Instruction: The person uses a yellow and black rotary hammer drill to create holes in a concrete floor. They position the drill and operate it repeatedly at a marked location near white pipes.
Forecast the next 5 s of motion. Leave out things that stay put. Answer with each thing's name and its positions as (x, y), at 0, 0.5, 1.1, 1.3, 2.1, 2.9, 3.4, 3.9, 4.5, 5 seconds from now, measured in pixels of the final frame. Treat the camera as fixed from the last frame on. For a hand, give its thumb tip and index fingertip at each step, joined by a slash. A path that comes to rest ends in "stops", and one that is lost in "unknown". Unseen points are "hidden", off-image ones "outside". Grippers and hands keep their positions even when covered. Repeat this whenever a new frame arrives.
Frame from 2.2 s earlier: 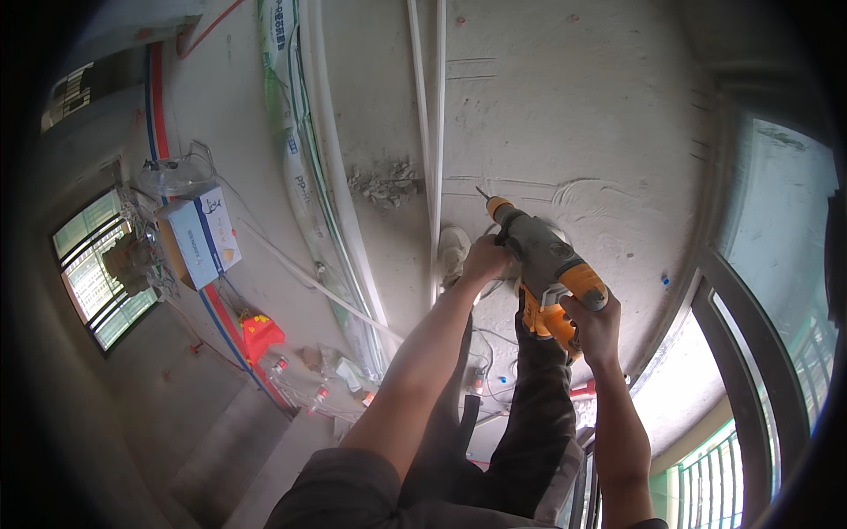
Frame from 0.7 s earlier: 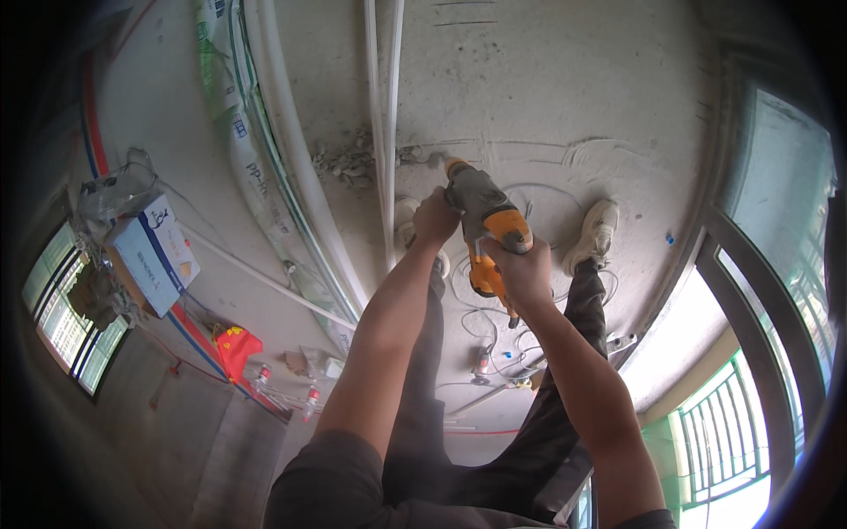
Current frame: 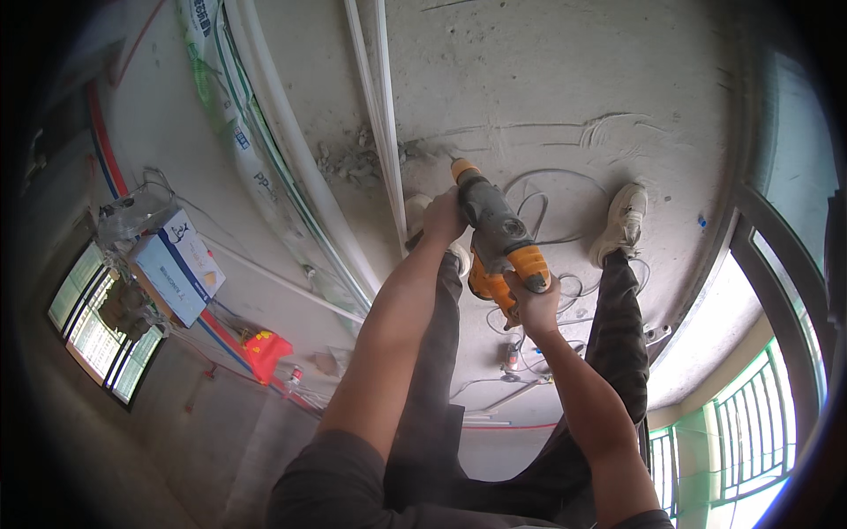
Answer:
yellow and black rotary hammer drill: (498, 234) (507, 226) (519, 218) (523, 214) (532, 202) (507, 223) (484, 200) (489, 202) (512, 164) (488, 155)
left hand: (466, 205)/(459, 198) (473, 199)/(464, 194) (482, 198)/(472, 193) (482, 200)/(476, 193) (489, 193)/(482, 189) (471, 211)/(461, 210) (447, 185)/(439, 186) (458, 188)/(450, 186) (479, 176)/(475, 182) (455, 174)/(450, 177)
right hand: (506, 272)/(512, 271) (523, 260)/(529, 262) (546, 249)/(549, 251) (553, 240)/(557, 241) (570, 215)/(571, 213) (529, 272)/(533, 267) (507, 230)/(513, 225) (501, 240)/(511, 233) (531, 163)/(540, 170) (506, 155)/(516, 158)

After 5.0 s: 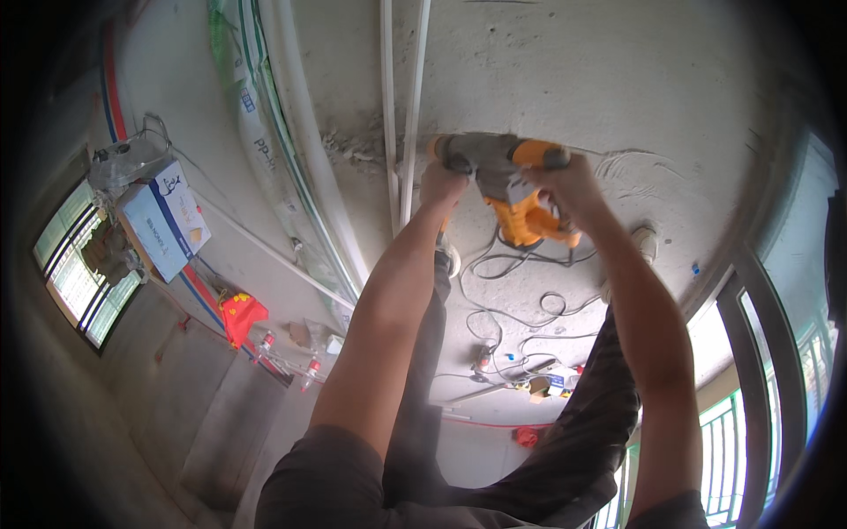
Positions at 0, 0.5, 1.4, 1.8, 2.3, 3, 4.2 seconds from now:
yellow and black rotary hammer drill: (500, 167) (526, 267) (534, 225) (527, 239) (525, 248) (540, 241) (563, 205)
left hand: (462, 178)/(456, 178) (499, 238)/(490, 229) (500, 197)/(490, 187) (491, 209)/(484, 202) (488, 215)/(486, 208) (496, 210)/(494, 203) (512, 192)/(505, 187)
right hand: (522, 175)/(531, 178) (516, 338)/(530, 324) (540, 257)/(544, 261) (537, 282)/(541, 283) (537, 296)/(540, 296) (564, 280)/(566, 276) (597, 225)/(599, 224)

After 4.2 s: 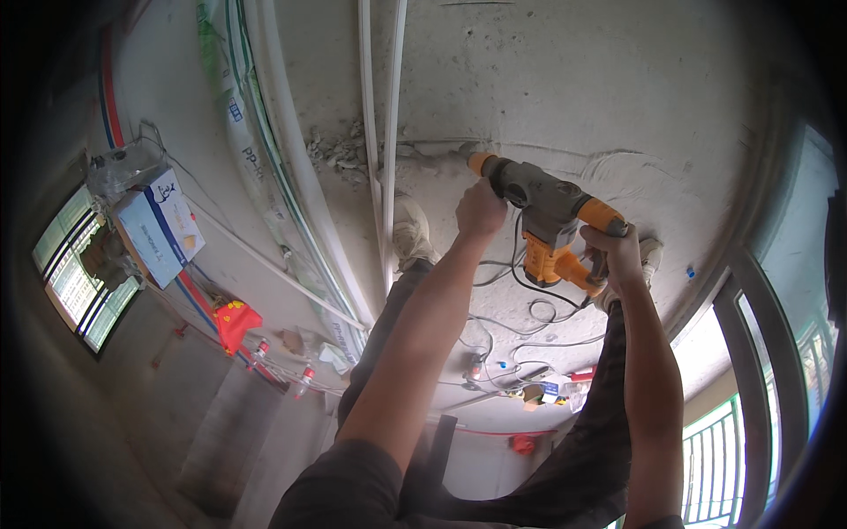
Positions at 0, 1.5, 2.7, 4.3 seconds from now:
yellow and black rotary hammer drill: (549, 209) (539, 151) (489, 201) (530, 193)
left hand: (497, 197)/(491, 192) (496, 161)/(492, 167) (460, 183)/(456, 177) (496, 180)/(484, 181)
right hand: (583, 229)/(586, 228) (553, 155)/(564, 149) (518, 239)/(526, 223) (556, 214)/(560, 209)

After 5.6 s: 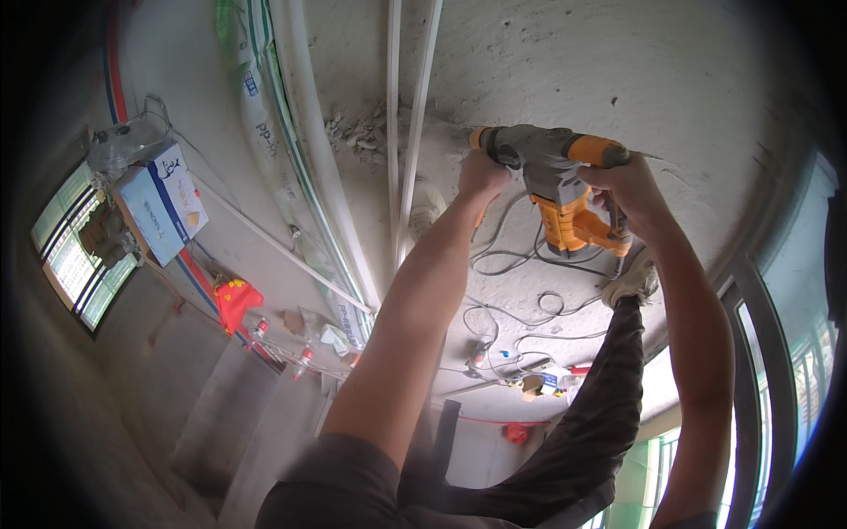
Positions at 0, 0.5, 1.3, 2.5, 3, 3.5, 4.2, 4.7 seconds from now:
yellow and black rotary hammer drill: (552, 167) (523, 173) (547, 183) (576, 241) (594, 230) (576, 249) (580, 248) (585, 249)
left hand: (501, 171)/(500, 174) (476, 170)/(473, 175) (493, 178)/(489, 181) (545, 216)/(541, 213) (557, 207)/(544, 191) (535, 216)/(535, 209) (543, 213)/(543, 207) (546, 215)/(544, 209)
right hand: (579, 172)/(584, 172) (549, 178)/(557, 183) (573, 191)/(580, 195) (583, 299)/(590, 291) (613, 267)/(615, 267) (593, 296)/(596, 295) (607, 288)/(608, 288) (613, 280)/(614, 280)

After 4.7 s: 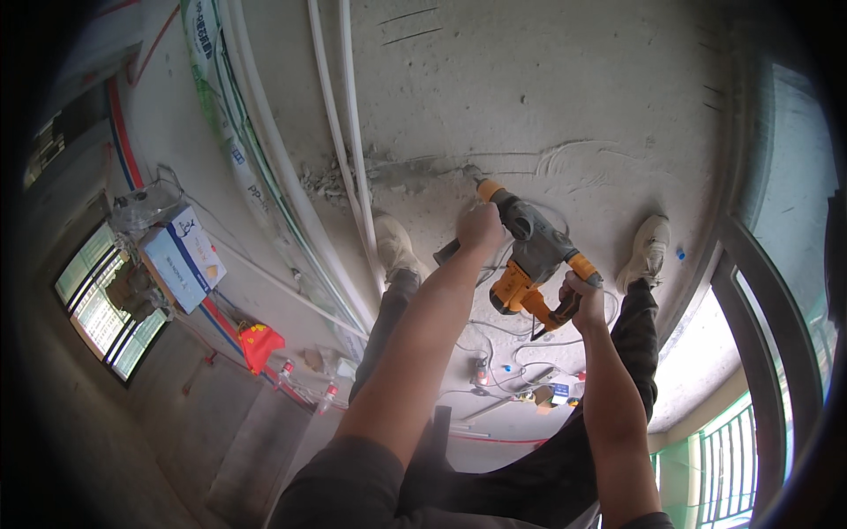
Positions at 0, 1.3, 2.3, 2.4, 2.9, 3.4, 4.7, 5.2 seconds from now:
yellow and black rotary hammer drill: (535, 249) (530, 231) (545, 196) (531, 198) (534, 264) (494, 239) (498, 252) (516, 246)
left hand: (493, 224)/(492, 219) (501, 214)/(495, 211) (520, 188)/(513, 189) (510, 194)/(500, 193) (518, 245)/(510, 242) (480, 221)/(477, 216) (473, 222)/(468, 219) (481, 225)/(476, 219)
right hand: (567, 273)/(570, 273) (536, 280)/(547, 270) (560, 240)/(570, 217) (542, 252)/(557, 231) (544, 352)/(562, 326) (484, 300)/(503, 291) (504, 294)/(511, 296) (538, 287)/(542, 288)

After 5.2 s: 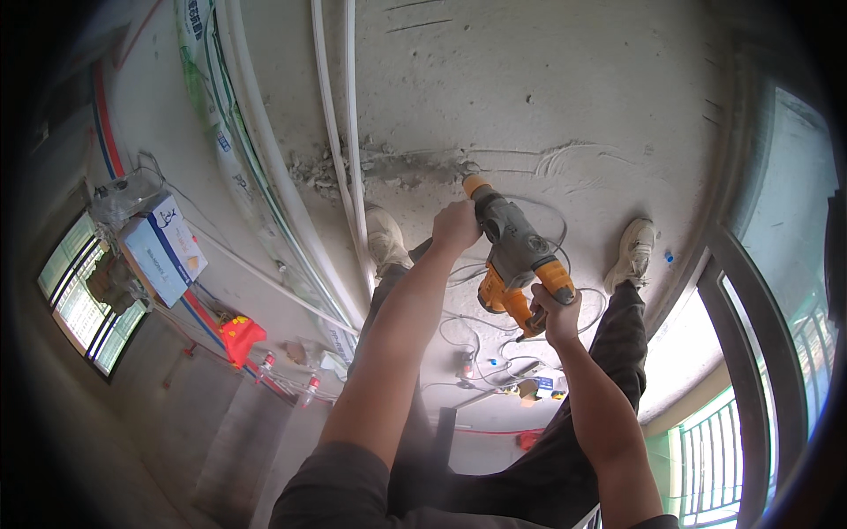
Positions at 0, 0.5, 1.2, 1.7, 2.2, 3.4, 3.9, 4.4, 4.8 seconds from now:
yellow and black rotary hammer drill: (512, 246) (521, 241) (518, 202) (525, 187) (459, 234) (514, 230) (529, 235) (547, 227) (559, 221)
left hand: (476, 223)/(471, 217) (478, 222)/(473, 212) (477, 200)/(471, 196) (473, 192)/(470, 186) (428, 223)/(418, 220) (487, 212)/(486, 206) (495, 215)/(491, 210) (498, 213)/(495, 205) (507, 211)/(504, 204)
right hand: (534, 288)/(538, 289) (551, 273)/(553, 273) (533, 228)/(542, 224) (555, 198)/(559, 196) (484, 275)/(491, 261) (498, 283)/(512, 275) (534, 279)/(542, 277) (566, 259)/(570, 258) (586, 247)/(590, 247)

